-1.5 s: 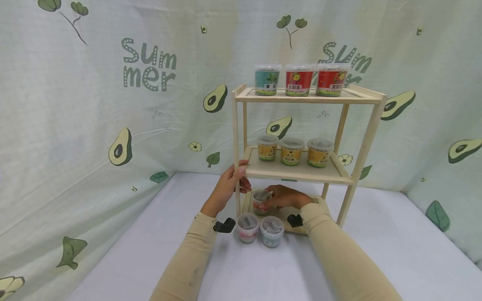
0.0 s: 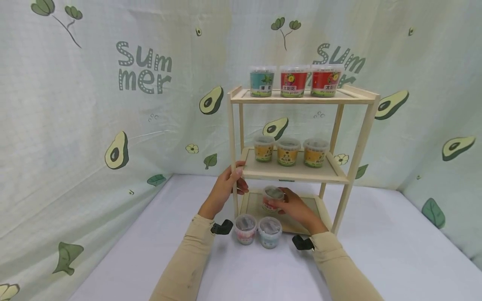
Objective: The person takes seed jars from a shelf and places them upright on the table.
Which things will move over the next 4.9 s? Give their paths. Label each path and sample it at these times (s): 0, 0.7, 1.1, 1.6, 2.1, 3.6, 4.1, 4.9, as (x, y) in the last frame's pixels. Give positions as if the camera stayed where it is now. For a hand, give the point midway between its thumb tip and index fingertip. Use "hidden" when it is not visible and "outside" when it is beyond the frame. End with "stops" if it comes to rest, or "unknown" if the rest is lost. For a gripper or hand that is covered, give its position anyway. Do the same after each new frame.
pink-label seed jar: (273, 198) (279, 199) (285, 203) (292, 212) (295, 219) (297, 234) stops
right hand: (274, 195) (281, 195) (287, 200) (293, 209) (299, 217) (301, 231) stops

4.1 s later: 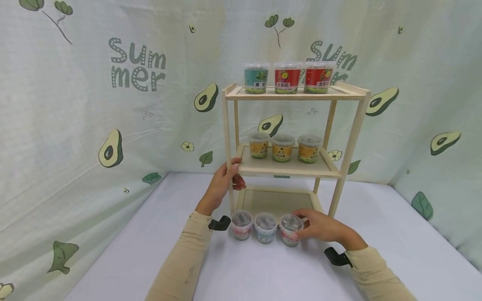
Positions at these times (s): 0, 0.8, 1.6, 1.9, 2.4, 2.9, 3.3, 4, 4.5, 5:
right hand: (294, 228) (293, 227) (293, 228) (293, 228) (295, 223) (300, 214) (304, 208) (310, 201) (321, 183) (316, 167)

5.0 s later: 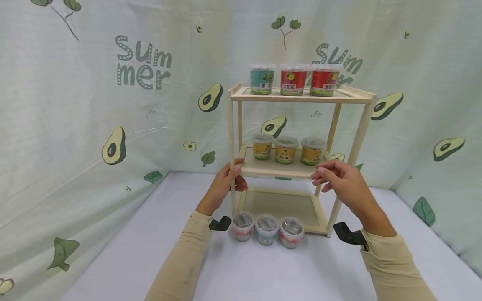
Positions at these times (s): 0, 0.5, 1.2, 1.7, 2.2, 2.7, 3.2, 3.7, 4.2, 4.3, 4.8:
yellow-label seed jar: (313, 152) (313, 152) (312, 152) (311, 151) (312, 152) (316, 151) (319, 156) (324, 160) (332, 167) (332, 169) (334, 179)
right hand: (320, 170) (326, 150) (321, 140) (319, 140) (319, 142) (323, 140) (326, 144) (331, 150) (342, 160) (342, 162) (342, 176)

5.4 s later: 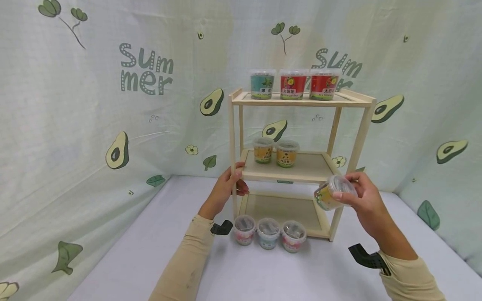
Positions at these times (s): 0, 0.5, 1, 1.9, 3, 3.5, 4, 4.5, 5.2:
yellow-label seed jar: (334, 193) (335, 203) (332, 209) (331, 224) (321, 234) (319, 237) (318, 237) (318, 240) (321, 241)
right hand: (342, 189) (341, 196) (336, 202) (331, 215) (321, 226) (320, 228) (319, 230) (321, 227) (330, 212)

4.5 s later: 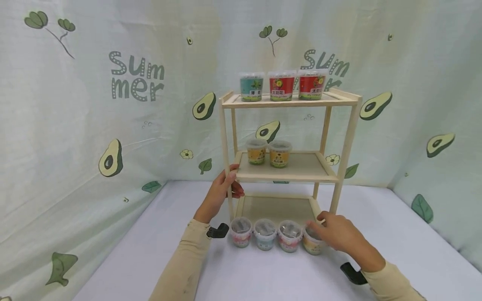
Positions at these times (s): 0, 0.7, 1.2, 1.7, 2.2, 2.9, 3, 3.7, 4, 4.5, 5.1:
yellow-label seed jar: (279, 154) (279, 154) (279, 154) (279, 154) (279, 154) (279, 154) (279, 154) (279, 154) (280, 154) (284, 154) (291, 152)
right hand: (316, 225) (323, 210) (316, 199) (316, 188) (314, 176) (301, 150) (298, 150) (287, 145) (284, 147) (288, 148) (294, 145)

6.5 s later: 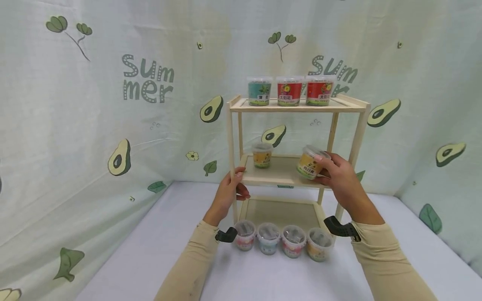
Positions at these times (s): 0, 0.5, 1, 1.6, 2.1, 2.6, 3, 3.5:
yellow-label seed jar: (312, 162) (320, 166) (325, 175) (339, 188) (345, 199) (353, 211) (353, 221) (352, 234)
right hand: (320, 155) (328, 159) (334, 169) (348, 181) (355, 194) (361, 204) (361, 213) (358, 226)

